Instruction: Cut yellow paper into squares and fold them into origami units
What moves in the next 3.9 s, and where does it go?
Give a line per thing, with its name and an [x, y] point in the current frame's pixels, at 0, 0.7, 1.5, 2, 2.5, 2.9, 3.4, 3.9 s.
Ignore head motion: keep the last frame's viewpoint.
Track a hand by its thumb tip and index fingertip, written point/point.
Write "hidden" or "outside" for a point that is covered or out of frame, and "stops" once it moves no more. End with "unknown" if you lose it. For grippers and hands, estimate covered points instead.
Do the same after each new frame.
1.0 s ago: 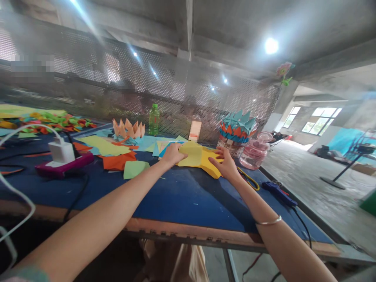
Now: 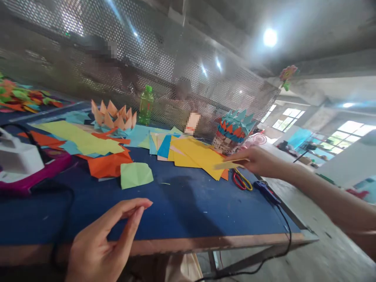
stack of pale yellow paper squares: [230, 162] [209, 181] [210, 158] [211, 166] [210, 164] [213, 164] [208, 164] [208, 165]
left hand: [139, 216]/[146, 204] [139, 213]/[150, 208] [164, 183]/[164, 188] unknown
right hand: [240, 167]/[222, 166] [230, 175]/[218, 181] [209, 156]/[208, 156] [202, 161]/[199, 160] [204, 160]/[196, 154] [207, 168]/[204, 159] [207, 167]/[205, 158] [207, 164]/[208, 161]

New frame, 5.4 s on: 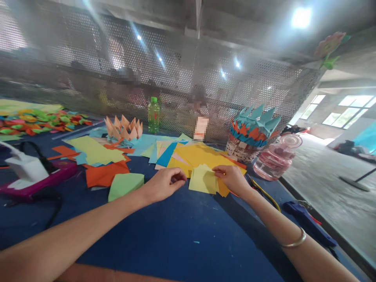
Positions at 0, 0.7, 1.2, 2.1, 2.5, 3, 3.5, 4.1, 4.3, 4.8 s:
pale yellow paper square: [203, 181] [193, 181] [189, 176] [196, 173] [190, 185] [190, 187] [189, 188] [191, 187] stops
left hand: [187, 182]/[186, 183] [189, 179]/[186, 176] [189, 177]/[186, 179] [189, 174]/[192, 179] [195, 188]/[194, 178] [194, 190]/[196, 185] [194, 193]/[195, 189] [193, 190]/[192, 187] stops
right hand: [217, 173]/[211, 171] [209, 172]/[204, 172] [200, 173]/[204, 165] [203, 179]/[209, 187] [199, 187]/[201, 191] [199, 186]/[203, 190] [197, 187]/[204, 186] [197, 187]/[204, 195] stops

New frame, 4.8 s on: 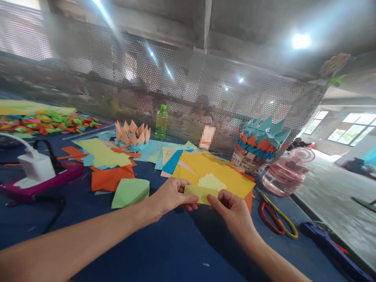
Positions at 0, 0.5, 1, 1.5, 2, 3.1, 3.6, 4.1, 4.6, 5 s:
pale yellow paper square: [201, 194] [201, 196] [204, 200] [205, 197] [201, 191] [205, 198] [208, 194] [208, 195] [210, 194] [206, 197]
left hand: [203, 202]/[200, 197] [204, 203]/[199, 198] [204, 207]/[200, 204] [202, 206]/[200, 201] [198, 197]/[196, 192] [202, 206]/[198, 201] [198, 197]/[195, 192] [197, 198]/[194, 193] [199, 195]/[196, 187] [202, 205]/[192, 207]
right hand: [208, 195]/[217, 208] [206, 196]/[214, 208] [200, 207]/[202, 212] [203, 206]/[203, 211] [207, 200]/[211, 209] [202, 207]/[201, 208] [207, 201]/[210, 208] [207, 202]/[210, 208] [209, 201]/[211, 205] [205, 204]/[210, 210]

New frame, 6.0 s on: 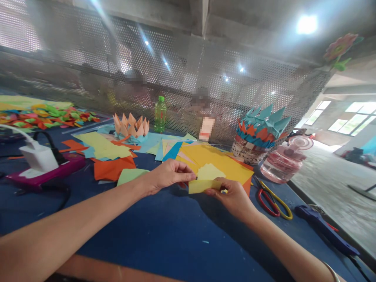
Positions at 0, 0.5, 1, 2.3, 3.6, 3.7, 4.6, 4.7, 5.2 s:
pale yellow paper square: [203, 186] [204, 188] [202, 189] [198, 181] [203, 178] [202, 178] [202, 177] stops
left hand: [199, 178]/[196, 180] [200, 184]/[204, 178] [199, 183]/[200, 178] [200, 189]/[201, 181] [199, 197]/[206, 192] [201, 197]/[207, 190] [205, 196]/[206, 189] [205, 195]/[206, 188] [204, 189]/[204, 183]
right hand: [206, 189]/[212, 195] [206, 190]/[210, 193] [206, 191]/[209, 194] [207, 192]/[202, 193] [204, 189]/[208, 193] [204, 188]/[208, 193] [205, 186]/[209, 194] [205, 186]/[209, 193] [201, 186]/[208, 176]

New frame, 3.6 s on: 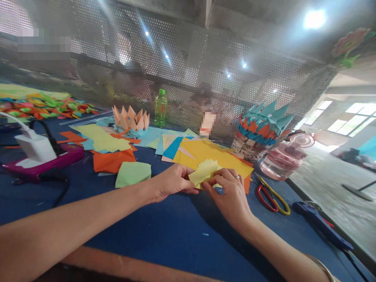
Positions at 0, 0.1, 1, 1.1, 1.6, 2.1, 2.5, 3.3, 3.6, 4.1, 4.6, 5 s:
left hand: [200, 191]/[207, 186] [201, 191]/[207, 185] [206, 190]/[207, 183] [206, 189]/[206, 182] [205, 183]/[204, 177] [205, 183]/[206, 178] [204, 186]/[203, 183] [204, 183]/[202, 179] [203, 182]/[199, 179] [204, 184]/[202, 179] [207, 185]/[205, 179] [207, 187]/[205, 172]
right hand: [204, 183]/[208, 188] [205, 182]/[208, 188] [205, 181]/[209, 188] [205, 181]/[209, 188] [202, 180]/[209, 170] [202, 180]/[200, 180] [201, 183]/[200, 183] [204, 181]/[205, 185] [208, 179]/[209, 186] [210, 174]/[209, 182] [212, 173]/[206, 185] [207, 177]/[207, 185]

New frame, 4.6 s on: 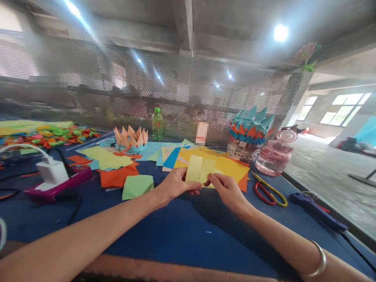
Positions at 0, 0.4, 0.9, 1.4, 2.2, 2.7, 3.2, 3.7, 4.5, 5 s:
left hand: [205, 187]/[203, 181] [205, 188]/[202, 176] [194, 178]/[201, 179] [199, 181]/[199, 181] [200, 181]/[196, 181] [199, 182]/[195, 182] [201, 183]/[197, 178] [201, 182]/[191, 159] [204, 180]/[202, 172] [199, 169]/[201, 180]
right hand: [208, 175]/[205, 187] [203, 179]/[206, 187] [206, 178]/[209, 186] [204, 181]/[209, 190] [200, 185]/[206, 194] [197, 185]/[203, 195] [198, 189]/[207, 197] [198, 188]/[206, 197] [198, 186]/[206, 195] [199, 185]/[205, 194]

